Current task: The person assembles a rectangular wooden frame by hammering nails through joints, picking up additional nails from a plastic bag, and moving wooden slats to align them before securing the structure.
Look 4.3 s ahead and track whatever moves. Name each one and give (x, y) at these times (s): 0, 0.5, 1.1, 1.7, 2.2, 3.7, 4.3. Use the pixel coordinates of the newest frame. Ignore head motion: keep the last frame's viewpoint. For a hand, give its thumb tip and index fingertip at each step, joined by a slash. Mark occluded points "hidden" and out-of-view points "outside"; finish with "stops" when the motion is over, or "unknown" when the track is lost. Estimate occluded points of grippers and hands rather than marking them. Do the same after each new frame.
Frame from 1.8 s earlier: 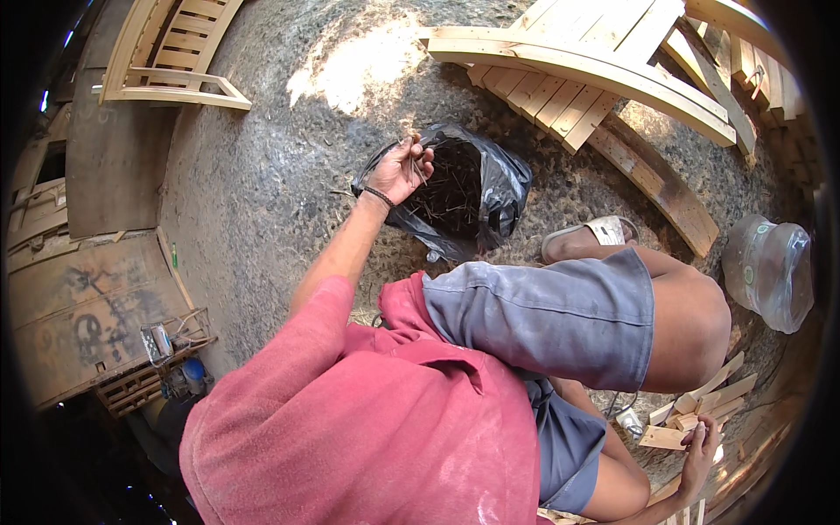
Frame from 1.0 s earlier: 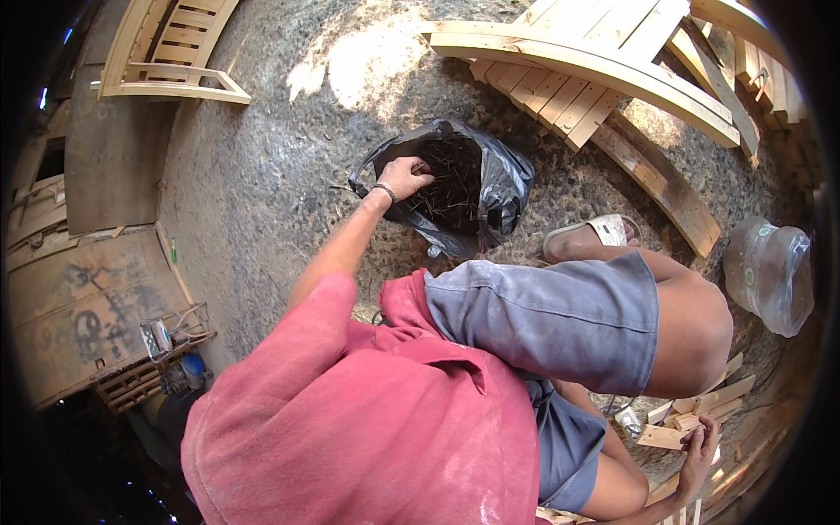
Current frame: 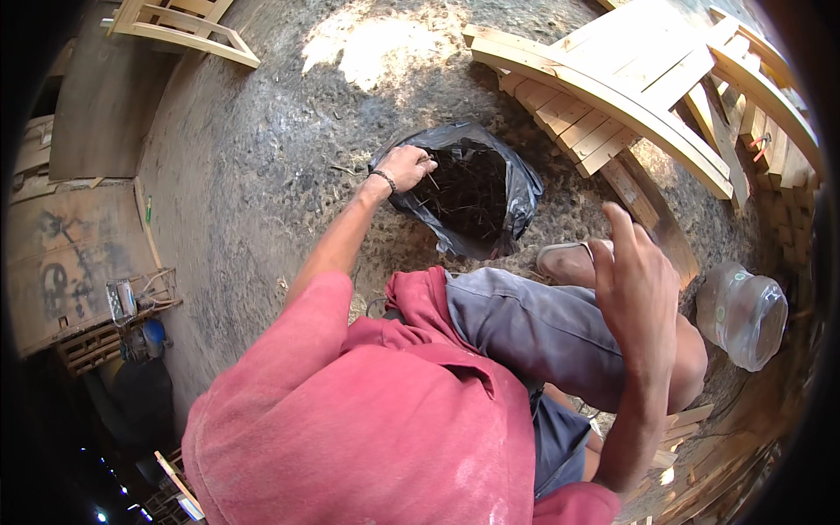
bunch of long nails: (429, 171) (434, 166) (440, 160) (447, 167) (453, 174) (463, 171) hidden
left hand: (434, 164)/(423, 168) (426, 164)/(432, 161) (435, 158)/(435, 154) (460, 174)/(460, 166) (446, 180)/(439, 174) (470, 163)/(477, 176) (488, 185)/(482, 188)
right hand: (601, 247)/(613, 214) (609, 278)/(622, 250) (611, 272)/(626, 240) (616, 275)/(632, 246) stops

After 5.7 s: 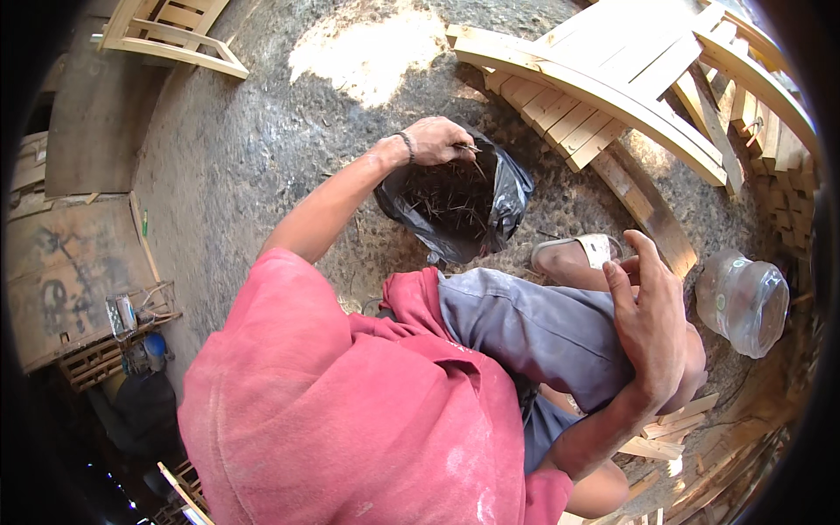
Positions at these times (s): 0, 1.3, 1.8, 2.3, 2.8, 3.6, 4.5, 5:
bunch of long nails: (466, 150) (749, 201) (746, 168) (712, 180) (697, 201) (680, 205) (647, 198) (658, 194)
long steel nail: hidden hidden hidden hidden hidden (695, 207) (737, 187) (736, 174)
left hand: (471, 159)/(469, 152) (774, 155)/(783, 209) (753, 117)/(775, 179) (713, 133)/(730, 184) (704, 154)/(716, 207) (694, 184)/(695, 202) (658, 192)/(656, 195) (670, 187)/(667, 185)
right hand: (617, 266)/(633, 234) (786, 261)/(780, 239) (772, 193)/(769, 189) (728, 176)/(728, 167) (714, 195)/(710, 190) (700, 226)/(700, 225) (727, 190)/(740, 184) (730, 175)/(745, 172)

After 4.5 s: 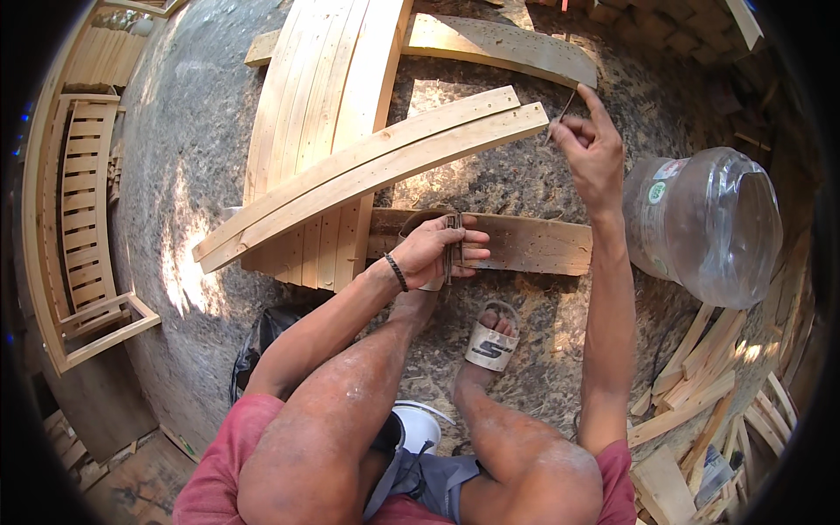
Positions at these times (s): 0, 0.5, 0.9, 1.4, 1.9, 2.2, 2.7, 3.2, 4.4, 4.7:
long steel nail: (566, 108) (552, 89) (540, 100) (536, 108) stops
long steel nail: hidden hidden hidden hidden hidden (474, 228) (528, 105) (517, 111) stops
left hand: (461, 226)/(471, 220) (459, 219)/(469, 203) (442, 199)/(475, 197) (430, 194)/(480, 199) (434, 199)/(483, 209) (435, 198)/(482, 211) (433, 198)/(478, 211) (421, 188)/(478, 203) (412, 189)/(471, 200) (412, 187)/(471, 200)
right hand: (554, 129)/(571, 92) (546, 96)/(564, 66) (543, 105)/(548, 80) (485, 212)/(484, 193) (480, 267)/(471, 256) (481, 271)/(476, 258) (541, 102)/(548, 95) (523, 98)/(530, 91) (521, 198)/(524, 179) (532, 88)/(536, 76)

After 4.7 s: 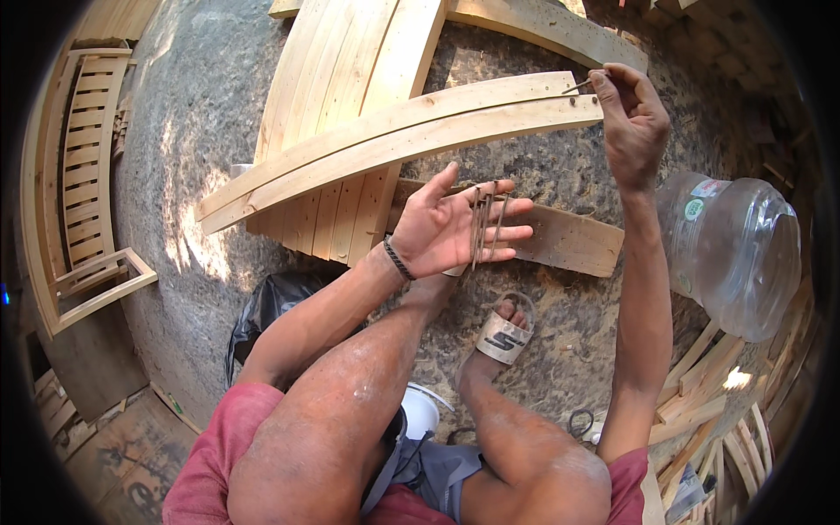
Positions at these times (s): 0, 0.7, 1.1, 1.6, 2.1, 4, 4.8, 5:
bunch of long nails: (483, 227) (482, 217) (481, 218) (487, 219) (482, 231) (483, 221) (197, 194) (198, 195)
long steel nail: hidden hidden hidden hidden (523, 183) (560, 80) (561, 90) (561, 90)
left hand: (453, 162)/(514, 185) (451, 156)/(513, 179) (448, 158)/(510, 180) (454, 155)/(518, 180) (458, 165)/(521, 192) (490, 219)/(506, 211) (207, 186)/(205, 181) (207, 185)/(206, 182)
right hand: (600, 79)/(604, 67) (592, 64)/(599, 57) (598, 70)/(604, 66) (576, 88)/(586, 77) (542, 147)/(539, 141) (576, 64)/(582, 57) (507, 293)/(514, 270) (494, 327)/(499, 307)

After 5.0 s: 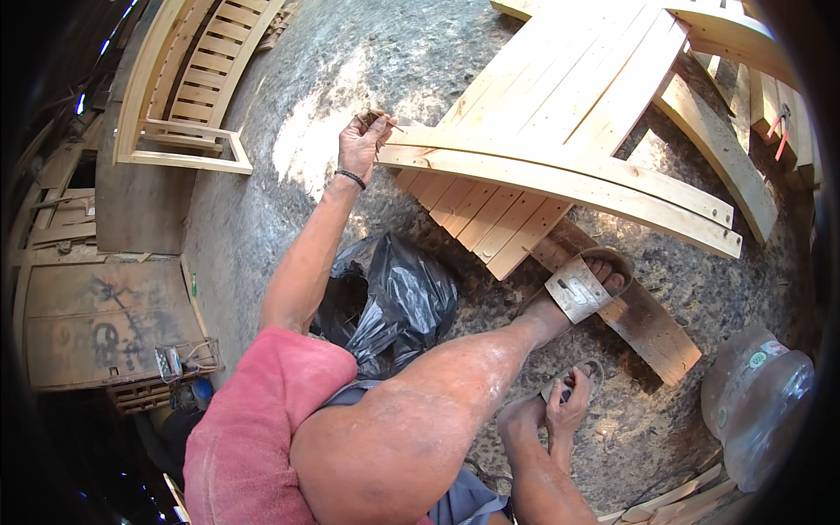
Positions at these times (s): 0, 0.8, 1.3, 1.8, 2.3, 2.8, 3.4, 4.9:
bunch of long nails: (369, 123) (374, 122) (374, 124) (378, 132) (375, 151) (376, 150) (380, 153) (363, 142)
left hand: (383, 120)/(383, 117) (386, 119)/(387, 115) (391, 123)/(390, 120) (394, 130)/(394, 127) (363, 136)/(372, 133) (369, 138)/(372, 130) (371, 141)/(374, 133) (370, 125)/(368, 122)

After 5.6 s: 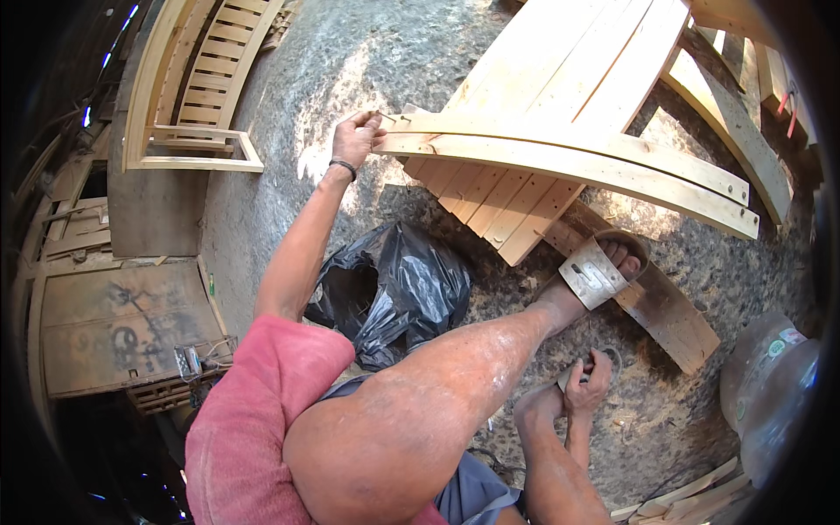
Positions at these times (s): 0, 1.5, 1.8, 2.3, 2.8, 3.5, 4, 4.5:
bunch of long nails: (369, 131) (387, 136) hidden hidden hidden hidden hidden hidden
left hand: (378, 116)/(378, 114) (389, 132)/(394, 128) (407, 146)/(405, 140) (360, 150)/(365, 155) (410, 195)/(404, 200) (354, 145)/(354, 143) (362, 142)/(362, 140) (370, 137)/(367, 131)

